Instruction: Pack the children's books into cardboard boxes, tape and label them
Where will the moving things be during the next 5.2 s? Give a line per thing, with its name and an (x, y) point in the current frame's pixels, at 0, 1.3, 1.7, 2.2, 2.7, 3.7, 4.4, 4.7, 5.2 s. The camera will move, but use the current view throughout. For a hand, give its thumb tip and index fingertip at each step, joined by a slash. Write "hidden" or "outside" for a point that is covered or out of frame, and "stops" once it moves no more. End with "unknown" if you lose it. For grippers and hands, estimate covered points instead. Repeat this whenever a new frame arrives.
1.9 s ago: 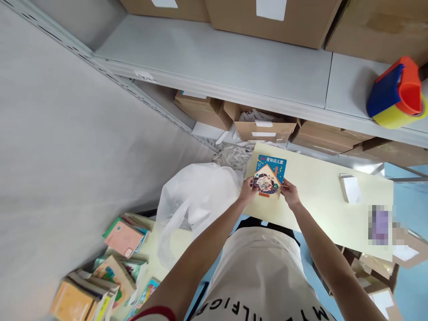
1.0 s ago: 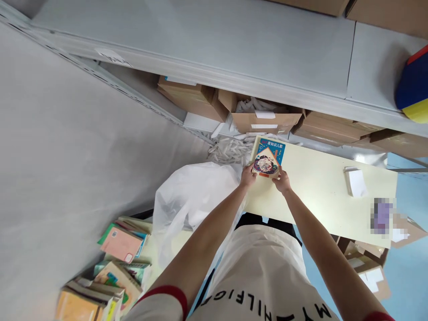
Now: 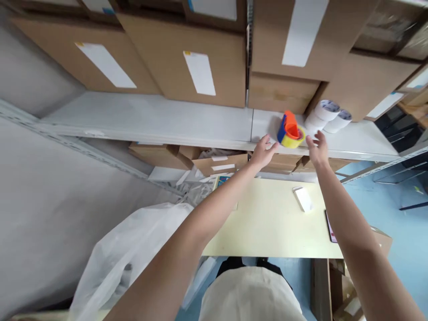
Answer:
orange and blue tape dispenser: (290, 130) (296, 214) (300, 216) stops
white foam wrapping sheet: hidden hidden hidden hidden (131, 309) outside (212, 259) (237, 250) (249, 236)
left hand: (277, 144)/(271, 137) (299, 228)/(292, 215) (278, 240)/(275, 230) (148, 292)/(153, 279) (131, 307)/(135, 303) outside/(44, 285) (202, 225)/(201, 223) (242, 244)/(249, 237) (248, 239)/(244, 229)
right hand: (306, 138)/(316, 130) (304, 224)/(304, 217) (314, 228)/(315, 221) (223, 255)/(219, 253) (170, 288)/(157, 285) (144, 236)/(129, 232) (274, 244)/(281, 233) (285, 249)/(292, 245) (286, 248)/(292, 239)

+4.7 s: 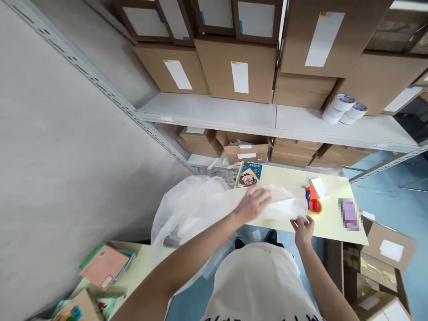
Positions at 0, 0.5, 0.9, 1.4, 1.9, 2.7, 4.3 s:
blue children's book: (249, 175) (249, 175) (249, 175) (249, 175) (251, 175) (274, 181) (289, 208)
left hand: (265, 201)/(271, 198) (266, 212)/(262, 205) (267, 226)/(255, 202) (266, 210)/(254, 193) (245, 187)/(243, 181) (265, 196)/(262, 188) (281, 224)/(277, 210)
right hand: (298, 217)/(305, 217) (299, 224)/(305, 218) (280, 220)/(283, 203) (276, 208)/(283, 199) (253, 185)/(255, 183) (281, 191)/(282, 189) (297, 212)/(299, 210)

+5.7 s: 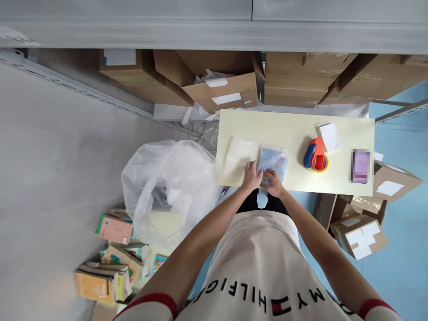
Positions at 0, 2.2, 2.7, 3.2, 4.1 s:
blue children's book: (273, 165) (242, 162) (224, 128) (226, 125) (228, 144)
white foam wrapping sheet: (257, 163) (244, 162) (226, 128) (227, 126) (228, 144)
left hand: (262, 170)/(260, 163) (233, 174)/(237, 179) (223, 148)/(226, 147) (227, 148)/(217, 142) (239, 225)/(234, 218)
right hand: (260, 185)/(260, 174) (257, 180)/(259, 176) (243, 148)/(243, 144) (244, 150)/(250, 140) (269, 206)/(266, 196)

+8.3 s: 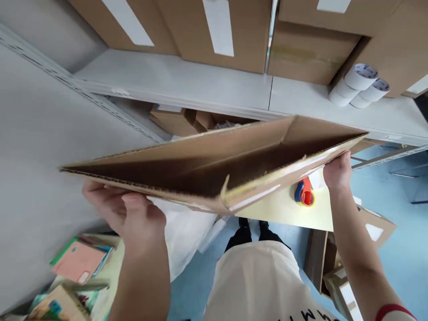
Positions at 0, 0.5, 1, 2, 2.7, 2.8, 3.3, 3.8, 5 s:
cardboard box with white labels: (224, 169) (267, 184) (268, 185) (257, 192) (256, 193) (256, 191) (260, 191) (261, 182) (259, 189)
right hand: (346, 147)/(333, 138) (341, 142)/(324, 138) (325, 150)/(325, 154) (293, 170)/(294, 162) (300, 146)/(297, 148) (295, 153)/(298, 151) (309, 167)/(301, 166) (309, 176)/(308, 171) (301, 186)/(300, 181)

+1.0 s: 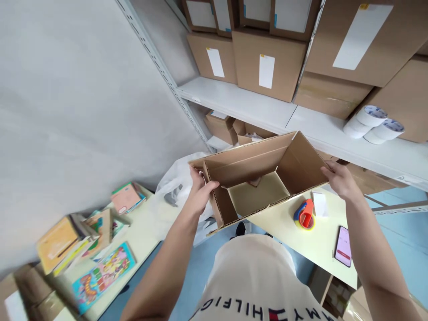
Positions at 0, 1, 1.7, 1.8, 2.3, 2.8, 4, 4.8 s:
cardboard box with white labels: (261, 178) (251, 181) (251, 183) (252, 183) (255, 184) (260, 182) (259, 191) (258, 185)
left hand: (218, 177)/(200, 156) (187, 185)/(213, 170) (212, 189)/(191, 162) (211, 188)/(194, 165) (211, 162)/(212, 152) (231, 158)/(232, 149) (232, 167)/(236, 156) (269, 218)/(280, 192)
right hand: (318, 166)/(319, 171) (287, 177)/(291, 173) (295, 157)/(296, 161) (291, 162)/(297, 165) (301, 177)/(298, 178) (302, 189)/(306, 188) (296, 200)/(298, 198) (297, 203)/(298, 198)

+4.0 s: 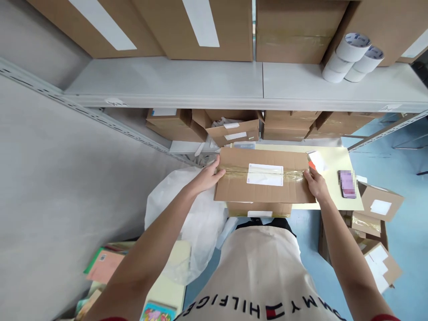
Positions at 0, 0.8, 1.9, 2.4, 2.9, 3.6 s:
orange and blue tape dispenser: (312, 166) (312, 166) (337, 167) (315, 165) (329, 175) (323, 179)
cardboard box with white labels: (265, 178) (261, 173) (265, 174) (265, 179) (287, 186) (282, 193)
left hand: (224, 168)/(220, 154) (287, 199)/(286, 170) (295, 194)/(286, 172) (231, 165)/(221, 161) (253, 177)/(244, 162) (300, 171)/(301, 180)
right hand: (305, 170)/(303, 166) (306, 172)/(302, 166) (346, 177)/(340, 169) (329, 154)/(319, 165) (337, 162)/(334, 172) (326, 171)/(322, 176)

